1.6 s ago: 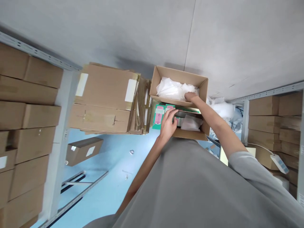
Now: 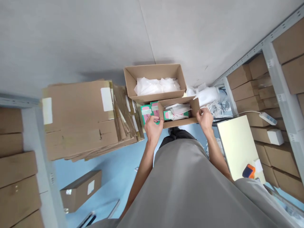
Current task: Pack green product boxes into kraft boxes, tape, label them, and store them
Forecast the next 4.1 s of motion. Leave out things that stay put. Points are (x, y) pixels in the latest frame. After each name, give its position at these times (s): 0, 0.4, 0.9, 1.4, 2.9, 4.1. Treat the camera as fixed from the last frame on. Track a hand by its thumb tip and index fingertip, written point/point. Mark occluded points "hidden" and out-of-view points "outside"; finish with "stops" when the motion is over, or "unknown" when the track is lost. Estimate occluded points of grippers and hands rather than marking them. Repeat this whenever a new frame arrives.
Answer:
small kraft shipping box: (178, 112) (200, 122) (239, 145) (253, 159) (247, 155) (248, 156)
green and pink product box: (176, 115) (217, 129) (286, 168) (296, 184) hidden hidden
left hand: (160, 118)/(159, 120) (181, 119)/(180, 121) (228, 135)/(227, 136) (247, 147)/(246, 147) (243, 146)/(243, 145) (248, 148)/(243, 145)
right hand: (199, 112)/(199, 113) (219, 131)/(218, 132) (248, 160)/(245, 160) (258, 173)/(253, 172) (252, 165)/(250, 165) (252, 166)/(249, 164)

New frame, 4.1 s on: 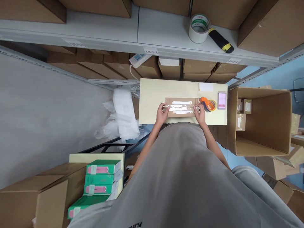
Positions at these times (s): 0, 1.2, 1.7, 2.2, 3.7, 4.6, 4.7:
small kraft shipping box: (181, 107) (175, 105) (178, 105) (175, 104) stops
orange and blue tape dispenser: (207, 104) (207, 104) (207, 104) (191, 100) (174, 114) (178, 102) (178, 102)
left hand: (170, 106)/(168, 106) (163, 105)/(161, 104) (175, 100)/(177, 98) (178, 109)/(182, 108) (160, 109)/(162, 109) (152, 106)/(153, 107) (153, 106)/(154, 107)
right hand: (195, 107)/(194, 107) (191, 105)/(190, 102) (203, 107)/(206, 105) (189, 108)/(187, 102) (172, 122)/(177, 118) (175, 106)/(186, 106) (174, 106)/(185, 106)

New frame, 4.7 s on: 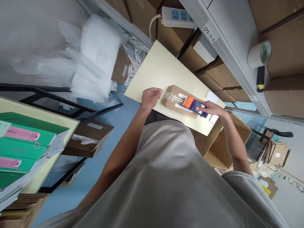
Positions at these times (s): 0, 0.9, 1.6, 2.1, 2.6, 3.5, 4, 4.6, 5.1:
small kraft shipping box: (181, 101) (181, 101) (181, 101) (184, 105) (185, 106) (191, 107) (189, 107) (189, 100) (183, 94)
orange and blue tape dispenser: (196, 106) (193, 105) (208, 113) (215, 119) (207, 114) (205, 115) stops
left hand: (162, 92)/(161, 93) (167, 97)/(164, 95) (173, 98)/(169, 97) (170, 97)/(166, 96) (170, 97)/(167, 98) (178, 102)/(173, 102) (177, 103)/(175, 100) (176, 102)/(173, 87) (162, 96)/(160, 87)
right hand: (193, 110)/(198, 112) (191, 109)/(196, 113) (203, 117)/(205, 119) (211, 120)/(212, 124) (198, 114)/(198, 114) (198, 112)/(197, 111) (201, 115)/(198, 111) (189, 109)/(197, 111) (179, 114)/(183, 107)

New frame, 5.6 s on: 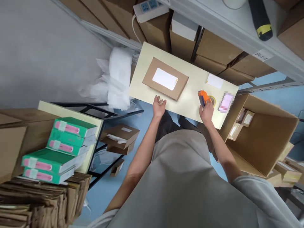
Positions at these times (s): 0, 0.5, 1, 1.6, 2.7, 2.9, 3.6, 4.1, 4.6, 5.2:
orange and blue tape dispenser: (205, 99) (205, 97) (187, 104) (182, 108) (184, 113) (183, 114) (190, 110) (187, 103) (186, 101) (184, 103)
left hand: (166, 99)/(156, 93) (169, 92)/(160, 87) (186, 113)/(184, 112) (172, 105)/(172, 102) (170, 114)/(169, 111) (172, 117)/(171, 116) (167, 102)/(168, 105) (163, 95)/(165, 97) (164, 90)/(166, 92) (163, 87)/(161, 88)
right hand: (201, 106)/(205, 100) (201, 101)/(207, 98) (186, 107)/(185, 107) (183, 115)/(185, 113) (190, 120)/(186, 116) (190, 121)/(186, 116) (191, 116)/(194, 113) (188, 109)/(191, 105) (187, 107)/(190, 104) (185, 110)/(188, 108)

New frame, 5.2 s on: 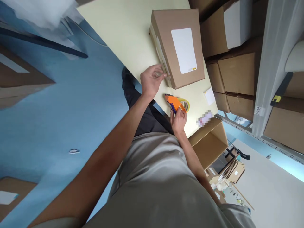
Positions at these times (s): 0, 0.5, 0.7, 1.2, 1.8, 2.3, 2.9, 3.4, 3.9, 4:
small kraft shipping box: (178, 49) (179, 51) (180, 52) (182, 57) (179, 66) (178, 65) (179, 65) (179, 65) (180, 62) (180, 59)
orange and blue tape dispenser: (177, 104) (179, 108) (178, 108) (175, 106) (174, 108) (175, 108) (188, 118) (200, 89) (195, 87) (194, 87)
right hand: (172, 110)/(175, 109) (172, 112)/(175, 110) (171, 112)/(174, 110) (173, 113)/(173, 110) (174, 116)/(172, 108) (174, 116)/(173, 108) (185, 124)/(186, 117) (199, 97)/(198, 89) unknown

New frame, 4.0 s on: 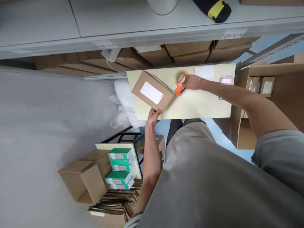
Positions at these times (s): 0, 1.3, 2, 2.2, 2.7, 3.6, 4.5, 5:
small kraft shipping box: (153, 92) (153, 94) (152, 93) (150, 94) (144, 95) (148, 94) (149, 94) (145, 96)
orange and blue tape dispenser: (181, 83) (194, 89) (178, 75) (179, 83) (167, 108) (180, 90) (179, 102) (179, 107)
left hand: (162, 106)/(159, 103) (155, 96)/(144, 92) (154, 98)/(143, 94) (152, 99)/(142, 94) (159, 93)/(140, 89) (163, 102)/(148, 91) (164, 104)/(151, 92) (165, 105)/(153, 93)
right hand: (186, 84)/(183, 84) (199, 95)/(194, 90) (183, 80)/(180, 78) (184, 86)/(180, 83) (167, 113)/(164, 113) (182, 96)/(176, 91) (177, 108)/(177, 107) (170, 113)/(173, 109)

